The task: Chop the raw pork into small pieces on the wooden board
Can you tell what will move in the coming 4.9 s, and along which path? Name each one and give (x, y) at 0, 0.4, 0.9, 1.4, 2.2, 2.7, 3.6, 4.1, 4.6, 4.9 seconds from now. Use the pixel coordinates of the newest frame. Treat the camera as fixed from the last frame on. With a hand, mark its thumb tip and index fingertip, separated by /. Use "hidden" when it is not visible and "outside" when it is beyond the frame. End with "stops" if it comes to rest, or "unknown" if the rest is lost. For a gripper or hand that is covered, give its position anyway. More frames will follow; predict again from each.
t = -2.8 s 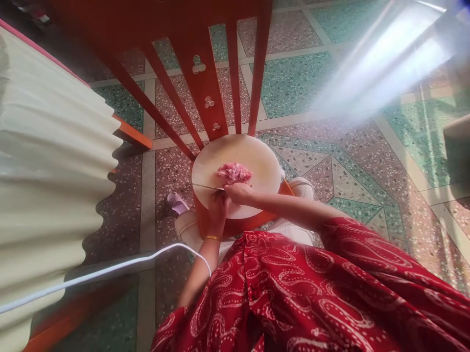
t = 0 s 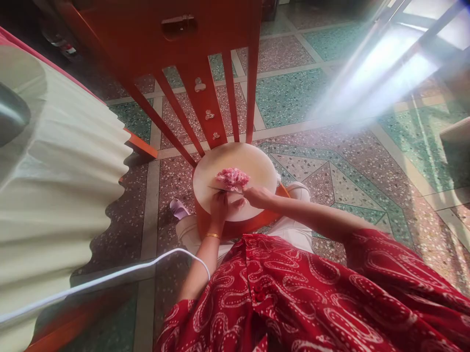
kitchen knife with black handle: (230, 191) (212, 188) (229, 192) (230, 191) (230, 189) (212, 189) (227, 192) (237, 184) (257, 193) (242, 180)
left hand: (224, 197)/(227, 193) (226, 196)/(228, 193) (224, 197)/(226, 194) (225, 197)/(228, 194) (225, 197)/(228, 194) (225, 197)/(228, 195) (225, 198)/(228, 196) (224, 191)/(228, 190) (243, 207)/(246, 202) (229, 202)/(228, 198)
right hand: (248, 198)/(241, 192) (229, 194)/(227, 194) (244, 199)/(239, 190) unknown

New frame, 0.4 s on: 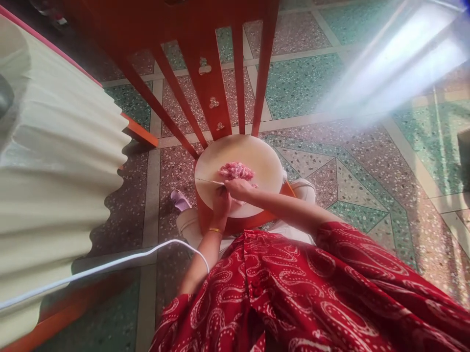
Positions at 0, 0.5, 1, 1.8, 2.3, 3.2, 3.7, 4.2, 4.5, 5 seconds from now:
kitchen knife with black handle: (215, 183) (233, 187) (233, 187) (234, 185) (215, 183) (231, 188) (241, 180) (262, 190) (247, 176) (239, 188)
left hand: (229, 191)/(231, 188) (227, 193)/(229, 190) (228, 192)/(231, 189) (228, 193)/(231, 189) (228, 192)/(231, 190) (228, 194)/(231, 192) (227, 186)/(231, 185) (247, 204)/(250, 199) (232, 198)/(231, 193) (233, 199)/(234, 192)
right hand: (232, 190)/(231, 189) (249, 196)/(243, 186) unknown

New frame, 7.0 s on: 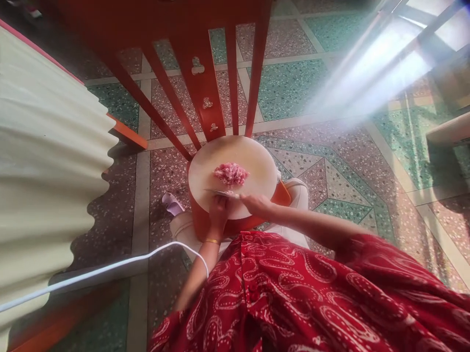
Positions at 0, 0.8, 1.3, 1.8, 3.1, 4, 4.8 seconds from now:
kitchen knife with black handle: (226, 194) (232, 196) (230, 195) (228, 191) (232, 185) (229, 196) (230, 198)

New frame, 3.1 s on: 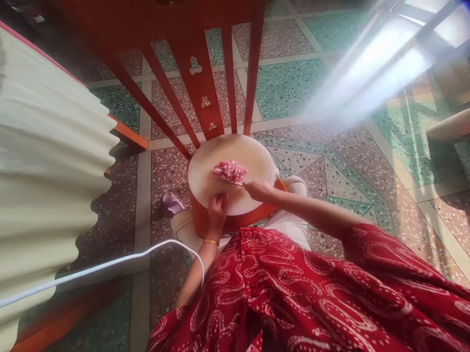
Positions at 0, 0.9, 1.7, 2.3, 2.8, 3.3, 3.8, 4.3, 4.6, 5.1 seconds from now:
kitchen knife with black handle: (231, 182) (228, 193) (229, 194) (211, 192) (229, 192) (210, 195) (210, 194) (229, 197) (211, 196) (206, 195)
right hand: (249, 191)/(243, 189) (242, 199)/(239, 197) (248, 202)/(244, 200) (230, 199)/(227, 196) (249, 199)/(245, 197) (230, 200)/(227, 198) (226, 199)/(224, 197) (247, 203)/(246, 202) (230, 201)/(227, 200) (221, 200)/(221, 199)

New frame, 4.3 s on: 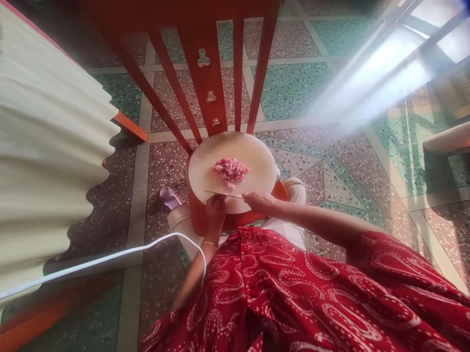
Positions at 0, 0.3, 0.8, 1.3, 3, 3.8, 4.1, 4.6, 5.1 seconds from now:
kitchen knife with black handle: (228, 195) (210, 193) (206, 191) (226, 195) (212, 189) (217, 192) (216, 192) (228, 194) (210, 192)
right hand: (247, 202)/(245, 200) (230, 199)/(226, 197) (221, 197)/(220, 196) (249, 202)/(242, 200) (231, 197)/(227, 193) (235, 201)/(232, 199) (236, 199)/(229, 193) (247, 203)/(245, 202) (230, 197)/(225, 194)

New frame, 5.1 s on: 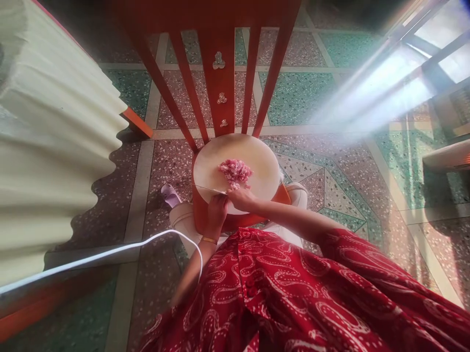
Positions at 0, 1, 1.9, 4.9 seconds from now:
kitchen knife with black handle: (215, 191) (213, 187) (252, 177) hidden
pile of chopped pork: (235, 171) (235, 171) (237, 169) (191, 182)
left hand: (226, 199)/(228, 197) (225, 198)/(228, 194) (249, 185)/(252, 173) outside
right hand: (234, 197)/(229, 194) (229, 194)/(225, 191) (257, 177)/(255, 177) unknown

